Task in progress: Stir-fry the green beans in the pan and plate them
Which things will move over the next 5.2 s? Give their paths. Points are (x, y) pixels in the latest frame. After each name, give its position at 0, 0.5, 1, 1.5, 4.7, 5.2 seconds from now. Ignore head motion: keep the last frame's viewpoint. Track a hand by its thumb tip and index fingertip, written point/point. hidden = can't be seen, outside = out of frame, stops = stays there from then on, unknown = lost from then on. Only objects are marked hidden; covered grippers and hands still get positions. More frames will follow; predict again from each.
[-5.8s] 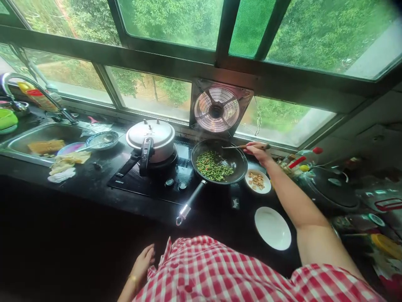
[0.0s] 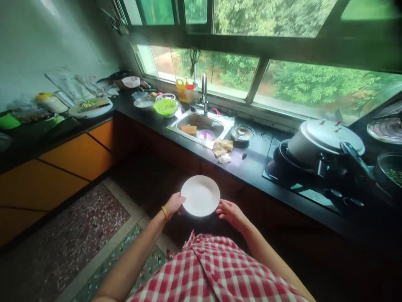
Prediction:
white plate with orange underside: (200, 195) (199, 141) (200, 114) (199, 114) (298, 178) (368, 220)
left hand: (188, 198)/(187, 199) (185, 132)/(186, 138) (193, 107)/(199, 105) (195, 114)/(197, 118) (289, 173)/(294, 170) unknown
right hand: (221, 201)/(217, 202) (203, 147)/(204, 148) (199, 118)/(202, 121) (195, 115)/(198, 117) outside outside

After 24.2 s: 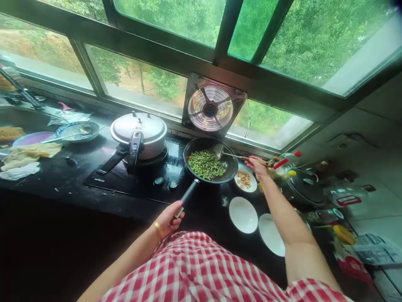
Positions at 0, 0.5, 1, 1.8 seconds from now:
metal spatula with wooden handle: (240, 158) (248, 174) (237, 172) (222, 170)
right hand: (247, 156)/(249, 158) (256, 186)/(250, 182) unknown

